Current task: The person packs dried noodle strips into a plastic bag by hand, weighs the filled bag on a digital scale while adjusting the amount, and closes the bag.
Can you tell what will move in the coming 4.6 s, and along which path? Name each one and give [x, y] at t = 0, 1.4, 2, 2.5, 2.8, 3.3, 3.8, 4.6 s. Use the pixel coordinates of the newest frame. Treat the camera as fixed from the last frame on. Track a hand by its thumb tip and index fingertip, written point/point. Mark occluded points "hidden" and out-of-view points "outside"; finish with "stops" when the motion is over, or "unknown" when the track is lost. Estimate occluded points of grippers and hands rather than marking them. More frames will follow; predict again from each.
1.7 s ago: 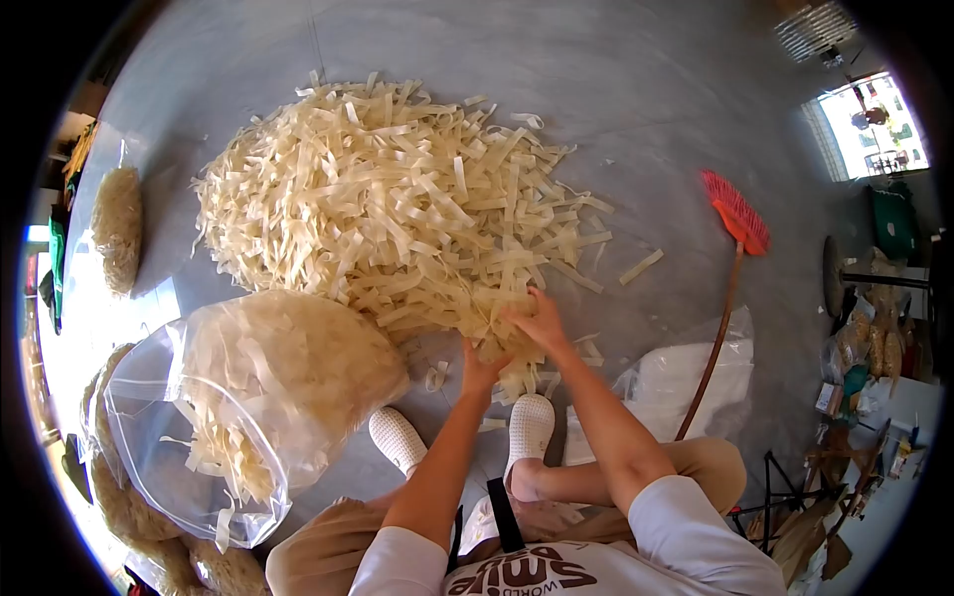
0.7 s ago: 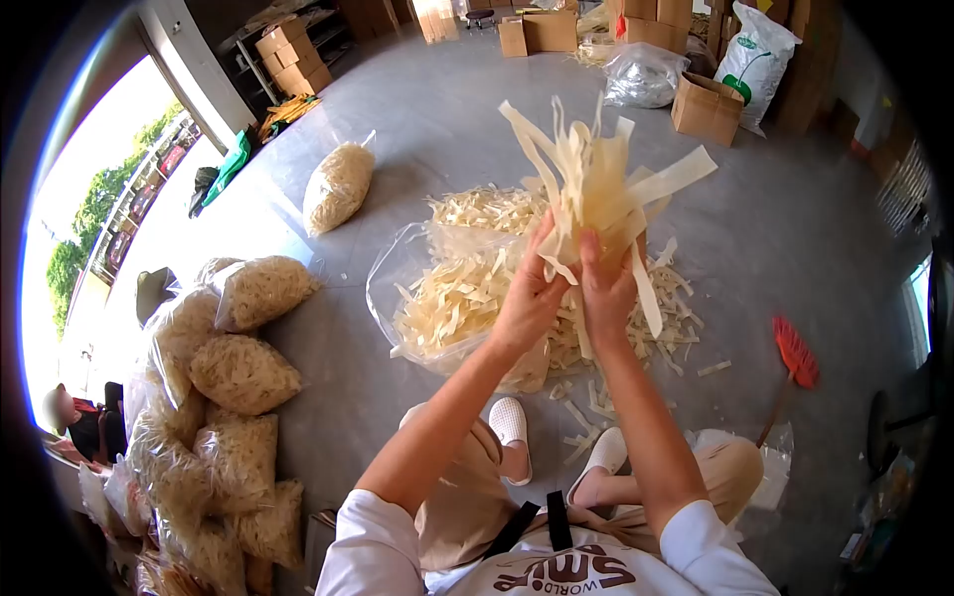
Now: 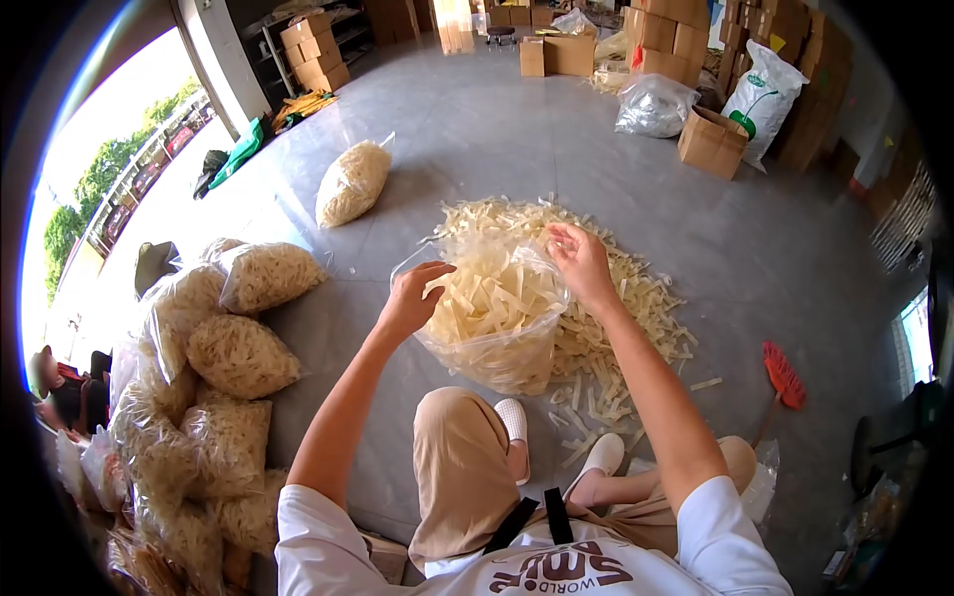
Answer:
clear plastic bag of noodle strips: [492, 313] [481, 311] [484, 318] [488, 322] [483, 321] [474, 306] [479, 311] [487, 309]
left hand: [438, 291]/[453, 267] [460, 275]/[455, 250] [456, 275]/[461, 263] [475, 289]/[474, 285] [461, 281]/[462, 277] [486, 372]/[496, 368] [403, 280]/[412, 260] [460, 255]/[460, 201]
right hand: [549, 250]/[548, 229] [540, 274]/[548, 247] [524, 262]/[527, 261] [522, 274]/[523, 272] [507, 281]/[511, 280] [525, 289]/[519, 266] [548, 286]/[544, 277] [630, 308]/[647, 288]

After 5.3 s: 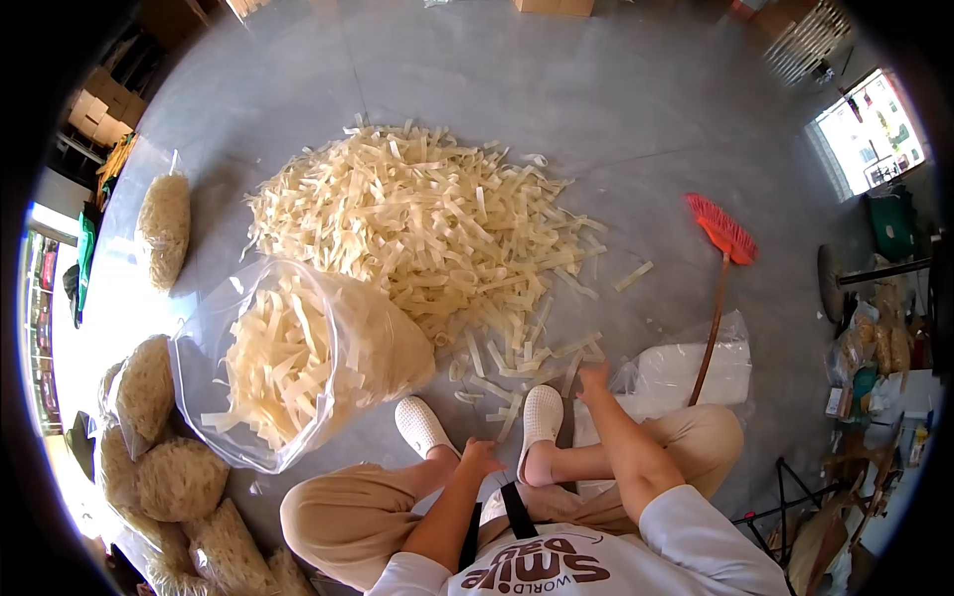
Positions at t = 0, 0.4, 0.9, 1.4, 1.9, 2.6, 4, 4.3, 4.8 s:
bunch of dried noodle strips: hidden hidden hidden hidden [433, 273] [438, 269] [494, 331] [423, 383] [259, 423]
left hand: [491, 436]/[485, 436] [500, 382]/[485, 376] [453, 319]/[415, 327] [431, 302]/[408, 317] [434, 306]/[410, 320] [440, 294]/[410, 299] [496, 405]/[491, 365] [451, 469]/[426, 416] [293, 462]/[292, 433]
right hand: [576, 368]/[600, 360] [526, 362]/[538, 344] [486, 243]/[500, 206] [422, 231]/[418, 182] [461, 280]/[451, 236] [453, 259]/[465, 215] [526, 369]/[533, 310] [475, 403]/[474, 313] [248, 429]/[248, 356]

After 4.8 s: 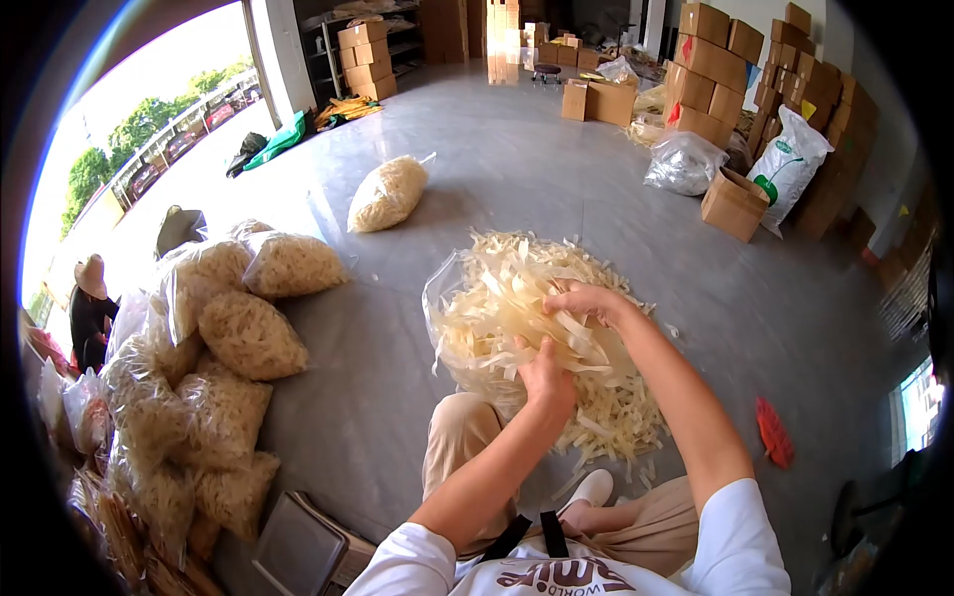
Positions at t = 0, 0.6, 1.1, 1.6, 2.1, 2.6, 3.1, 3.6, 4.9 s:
clear plastic bag of noodle strips: [480, 331] [480, 331] [480, 331] [480, 331] [480, 331] [480, 331] [480, 331] [501, 332] [508, 378]
bunch of dried noodle strips: [534, 313] [507, 299] [509, 302] hidden hidden hidden hidden hidden hidden
single dried noodle strip: hidden hidden hidden [436, 446] [436, 446] [438, 445] [395, 313] hidden hidden
left hand: [550, 336]/[534, 336] [516, 303]/[522, 302] [509, 308]/[499, 314] [386, 376]/[386, 364] [439, 481]/[437, 465] [442, 469]/[428, 460] [407, 352]/[398, 323] [423, 295]/[399, 267] [448, 310]/[450, 319]
right hand: [544, 305]/[545, 286] [512, 284]/[512, 265] [507, 284]/[498, 262] [631, 305]/[623, 295] [626, 450]/[623, 444] [602, 506]/[600, 498] [577, 512]/[575, 504] [589, 457]/[585, 448] [571, 427]/[572, 430]

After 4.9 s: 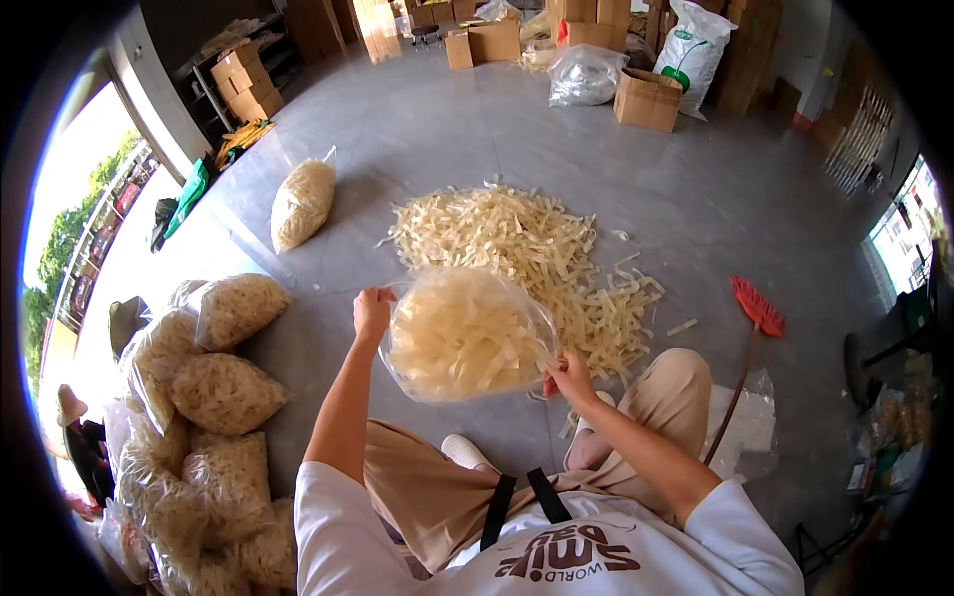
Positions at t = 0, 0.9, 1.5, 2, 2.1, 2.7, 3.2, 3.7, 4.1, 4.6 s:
clear plastic bag of noodle strips: [467, 335] [476, 413] [434, 400] [380, 380] [379, 375] stops
left hand: [384, 291]/[389, 299] [366, 381]/[380, 399] [303, 351]/[321, 368] [302, 344]/[296, 349] [297, 342]/[293, 343] [296, 339]/[288, 332] [316, 326]/[290, 291] [511, 359]/[521, 332] [533, 401]/[520, 370] [513, 405]/[471, 403]
right hand: [546, 362]/[548, 365] [584, 382]/[584, 392] [546, 395]/[548, 402] [452, 390]/[457, 390] [454, 391]/[458, 387] [449, 389]/[453, 378] [504, 416]/[505, 400] [543, 441]/[549, 421] [573, 381]/[593, 360] [625, 345]/[654, 353]

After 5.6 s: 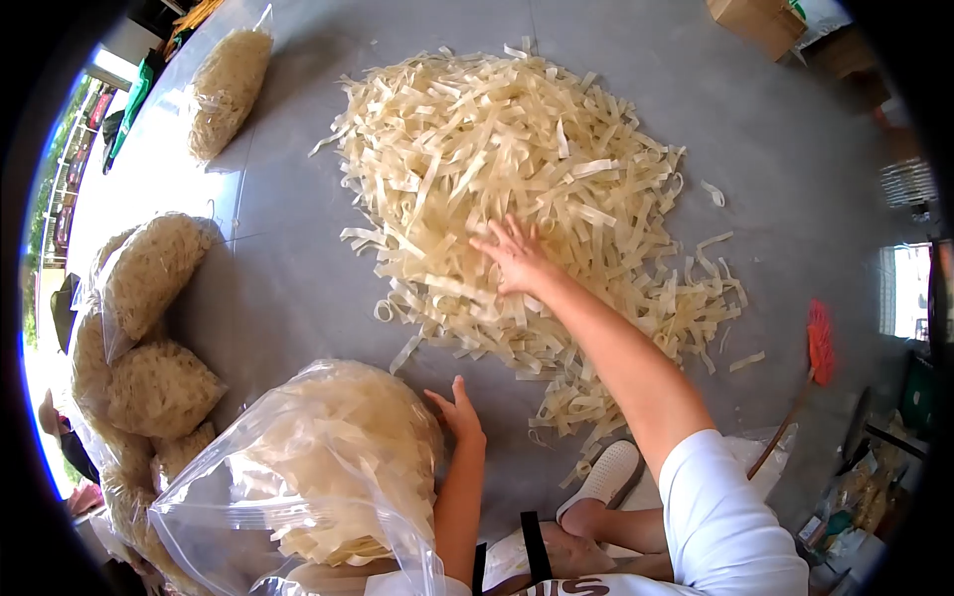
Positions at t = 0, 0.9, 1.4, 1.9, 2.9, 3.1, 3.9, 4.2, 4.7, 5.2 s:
clear plastic bag of noodle strips: [310, 480] [310, 480] [310, 480] [310, 480] [311, 506] [319, 531] [309, 510] [320, 525] [309, 503] [309, 510]
bunch of dried noodle strips: hidden [582, 352] [568, 340] [650, 378] [279, 592] hidden hidden hidden hidden hidden
left hand: [456, 377]/[425, 392] [524, 360]/[462, 351] [556, 369]/[543, 346] [614, 441]/[629, 419] outside outside [167, 504]/[171, 502] [207, 575]/[184, 570] [254, 519]/[222, 495] outside/[585, 588]
right hand: [501, 295]/[473, 242] [670, 308]/[696, 306] [578, 355]/[588, 332] [645, 430]/[662, 389] outside/[327, 595] outside [391, 588]/[412, 574] outside/[422, 583] [444, 594]/[446, 568] [646, 431]/[675, 389]

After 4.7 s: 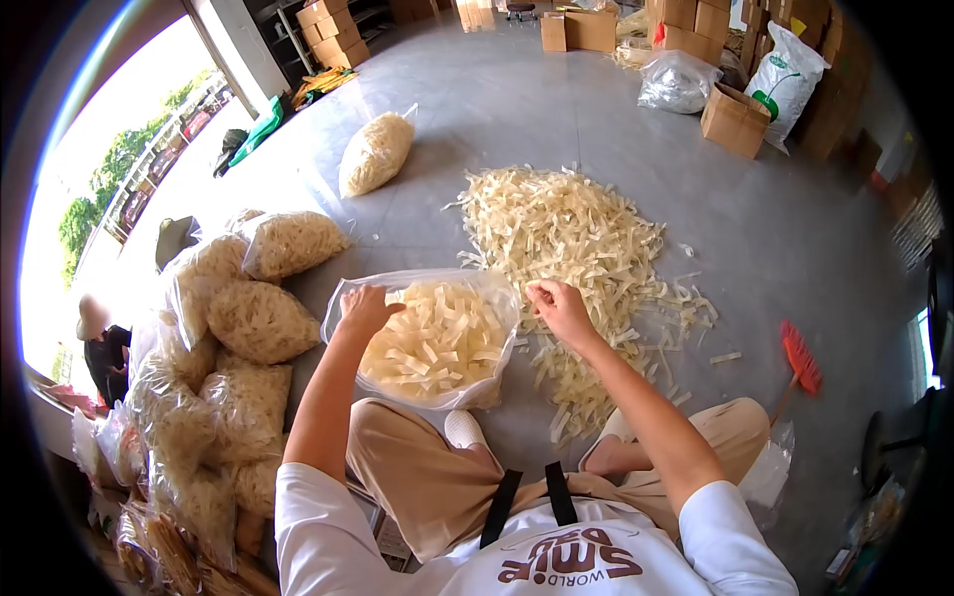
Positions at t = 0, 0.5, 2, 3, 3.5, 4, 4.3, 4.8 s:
bunch of dried noodle strips: hidden hidden hidden hidden hidden hidden [549, 276] [547, 324]
left hand: [402, 309]/[382, 298] [596, 413]/[601, 397] [609, 306]/[603, 289] [394, 325]/[398, 309] [584, 405]/[585, 379] [562, 372]/[527, 384] [546, 357]/[527, 367] [542, 341]/[532, 361]
right hand: [528, 292]/[529, 291] [635, 345]/[651, 326] [619, 304]/[612, 297] [540, 292]/[521, 278] [616, 331]/[629, 304] [589, 297]/[607, 263] [555, 284]/[557, 245] [558, 331]/[559, 307]

